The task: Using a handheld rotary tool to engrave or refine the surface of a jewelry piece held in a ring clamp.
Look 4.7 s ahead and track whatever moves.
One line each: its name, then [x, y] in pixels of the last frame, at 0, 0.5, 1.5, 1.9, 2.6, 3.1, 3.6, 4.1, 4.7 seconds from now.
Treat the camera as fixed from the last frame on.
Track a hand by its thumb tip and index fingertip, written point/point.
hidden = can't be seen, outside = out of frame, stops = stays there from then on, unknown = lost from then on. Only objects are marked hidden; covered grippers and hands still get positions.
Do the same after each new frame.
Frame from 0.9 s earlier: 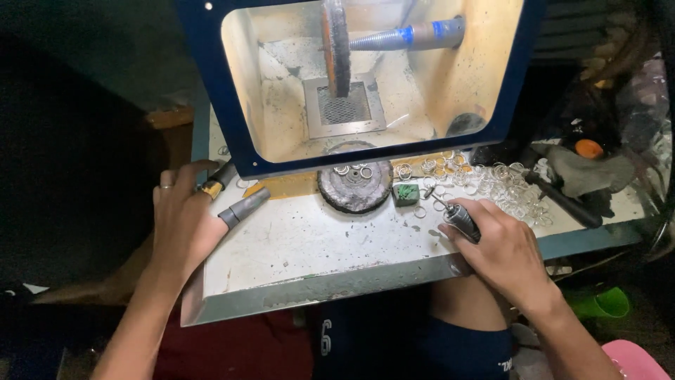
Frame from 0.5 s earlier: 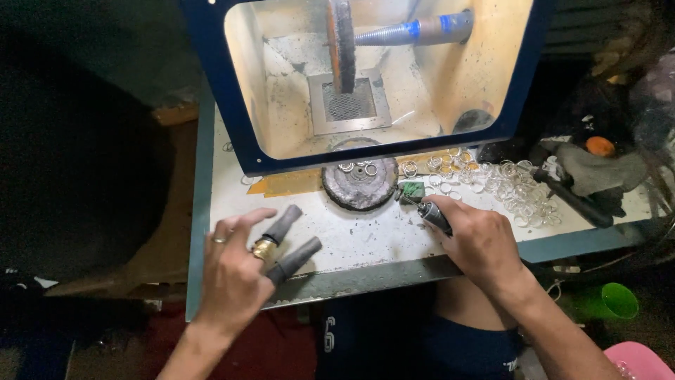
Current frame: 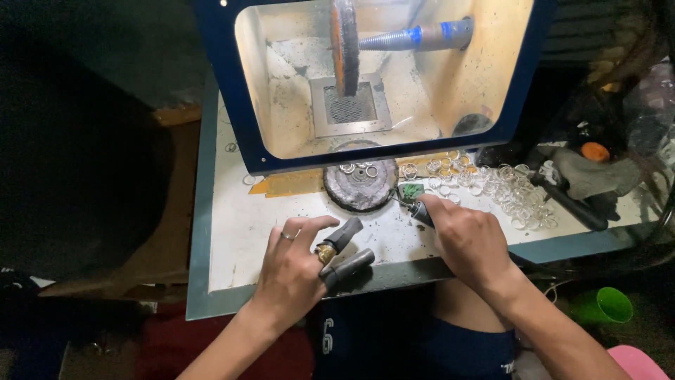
dark handheld rotary tool: [424, 214] [390, 201] [446, 216] [449, 217] [444, 216] [399, 220] [395, 217] stops
left hand: [343, 269]/[323, 259] [364, 224]/[348, 213] [333, 211]/[339, 218] [340, 211]/[342, 209] [347, 213]/[343, 209] [353, 213]/[357, 201] [353, 212]/[355, 199] [358, 213]/[350, 203] [345, 211]/[346, 214]
right hand: [443, 217]/[426, 199] [380, 215]/[387, 194] [435, 216]/[449, 206] [436, 217]/[447, 210] [434, 216]/[447, 210] [396, 227]/[400, 212] [393, 224]/[394, 208] [394, 223]/[392, 205] [388, 224]/[395, 206]

